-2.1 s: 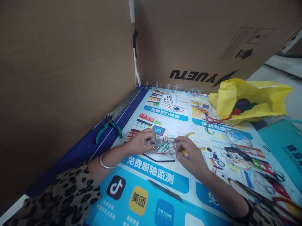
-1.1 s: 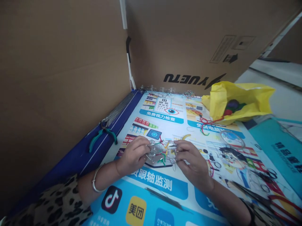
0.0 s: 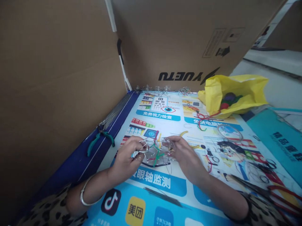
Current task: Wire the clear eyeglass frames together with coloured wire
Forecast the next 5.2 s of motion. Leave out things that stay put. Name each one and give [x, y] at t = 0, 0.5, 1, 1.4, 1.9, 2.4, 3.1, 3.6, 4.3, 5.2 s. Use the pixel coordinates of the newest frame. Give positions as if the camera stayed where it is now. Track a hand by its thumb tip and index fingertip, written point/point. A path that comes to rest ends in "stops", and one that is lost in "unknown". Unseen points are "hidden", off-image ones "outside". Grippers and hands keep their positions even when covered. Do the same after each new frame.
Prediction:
left hand: [142, 151]/[143, 155] [143, 150]/[144, 154] [144, 150]/[147, 154] [145, 148]/[145, 151] [145, 148]/[144, 151] [145, 149]/[144, 152] [143, 154]/[147, 156] [143, 155]/[145, 156] [144, 154]/[145, 156] [149, 162]/[147, 151]
right hand: [177, 143]/[169, 140] [174, 147]/[168, 138] [170, 152]/[169, 143] [171, 149]/[169, 141] [166, 157]/[167, 140] [167, 154]/[167, 144] [170, 157]/[173, 148] [168, 156]/[171, 147] [169, 156]/[171, 149] [169, 151]/[170, 145]

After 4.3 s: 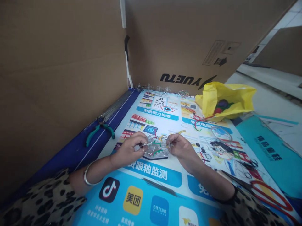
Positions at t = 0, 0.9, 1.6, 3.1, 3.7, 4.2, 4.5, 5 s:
left hand: [145, 146]/[146, 148] [150, 153]/[148, 143] [150, 154]/[144, 146] [147, 147]/[145, 144] [155, 152]/[152, 146] [153, 150]/[151, 147] [152, 149]/[150, 147] [147, 156]/[148, 152]
right hand: [168, 149]/[171, 143] [168, 145]/[170, 139] [170, 149]/[172, 141] [171, 149]/[174, 138] [173, 153]/[172, 137] [171, 153]/[170, 138] [171, 152]/[170, 137] [174, 151]/[175, 138]

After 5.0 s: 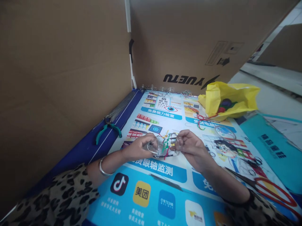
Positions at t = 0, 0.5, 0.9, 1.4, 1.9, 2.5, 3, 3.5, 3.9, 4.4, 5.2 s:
clear eyeglass frames with coloured wire: [165, 146] [164, 149] [162, 148] [161, 149] [159, 148] [165, 141] [203, 91] [198, 83] [192, 85] [198, 86] [196, 88]
left hand: [154, 153]/[155, 149] [154, 164]/[152, 157] [150, 159]/[150, 153] [150, 157]/[148, 153] [148, 157]/[150, 152] [161, 149]/[152, 145] [202, 97]/[186, 103] [185, 69]/[177, 90] [182, 72]/[176, 86] [191, 85]/[185, 84] [187, 91]/[180, 83]
right hand: [180, 148]/[181, 136] [174, 151]/[176, 143] [175, 153]/[173, 147] [175, 152]/[171, 156] [175, 152]/[168, 154] [175, 144]/[173, 139] [217, 100]/[217, 92] [215, 91]/[217, 84] [204, 86]/[208, 85] [212, 81]/[211, 81] [208, 86]/[210, 86]

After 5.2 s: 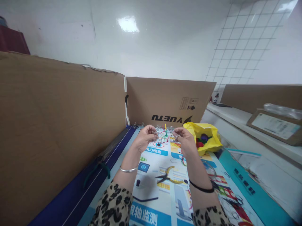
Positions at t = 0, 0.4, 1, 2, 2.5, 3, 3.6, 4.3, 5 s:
clear eyeglass frames with coloured wire: [166, 134] [166, 135] [165, 138] [167, 136] [164, 135] [159, 137] stops
left hand: [158, 138]/[155, 131] [158, 135]/[154, 131] [157, 139]/[153, 136] [158, 136]/[155, 131] [157, 137]/[153, 133] [157, 139]/[154, 137] [151, 136]/[146, 133] [153, 136]/[148, 134] [153, 139]/[148, 134]
right hand: [173, 133]/[175, 132] [172, 134]/[175, 133] [173, 143]/[175, 141] [174, 138]/[175, 137] [170, 139]/[173, 138] [163, 136]/[161, 135] [165, 137]/[166, 136] [164, 137]/[166, 137] [169, 143]/[169, 140]

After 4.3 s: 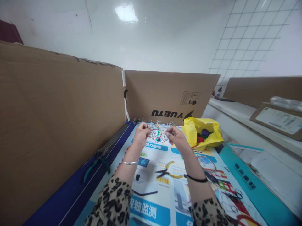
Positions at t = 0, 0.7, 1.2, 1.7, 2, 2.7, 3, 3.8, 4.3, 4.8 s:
left hand: [153, 132]/[148, 130] [152, 134]/[147, 130] [154, 135]/[148, 131] [156, 138]/[151, 134] [159, 137]/[155, 134] [156, 136]/[152, 134] [161, 135]/[157, 134] [159, 134]/[155, 133] [154, 132]/[150, 130] [156, 133]/[152, 132]
right hand: [164, 133]/[166, 133] [168, 138]/[169, 136] [170, 140]/[171, 137] [167, 140]/[167, 138] [164, 140]/[164, 139] [165, 140]/[166, 139] [163, 139]/[164, 138] [161, 139]/[163, 139] [166, 137]/[168, 136] [165, 137]/[166, 137]

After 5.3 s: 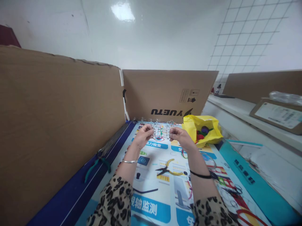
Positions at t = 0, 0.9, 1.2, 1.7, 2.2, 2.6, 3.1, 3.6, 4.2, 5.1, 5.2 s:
clear eyeglass frames with coloured wire: [161, 132] [160, 134] [162, 136] [162, 141] [163, 144] [164, 146] [165, 148] [166, 148] [163, 141] [162, 137] [162, 138]
left hand: [158, 132]/[154, 131] [157, 132]/[153, 132] [157, 136]/[154, 134] [165, 150]/[162, 131] [166, 154]/[167, 144] [169, 156]/[172, 149] [169, 154]/[171, 150] [170, 157]/[171, 154] [164, 147]/[163, 147] [154, 135]/[164, 137] [154, 134]/[162, 135]
right hand: [165, 135]/[167, 134] [165, 136]/[166, 135] [169, 138]/[169, 136] [166, 141]/[163, 140] [168, 144]/[166, 141] [167, 145]/[165, 143] [169, 147]/[165, 143] [170, 148]/[166, 145] [168, 143]/[162, 141] [167, 137]/[167, 135] [165, 138]/[166, 135]

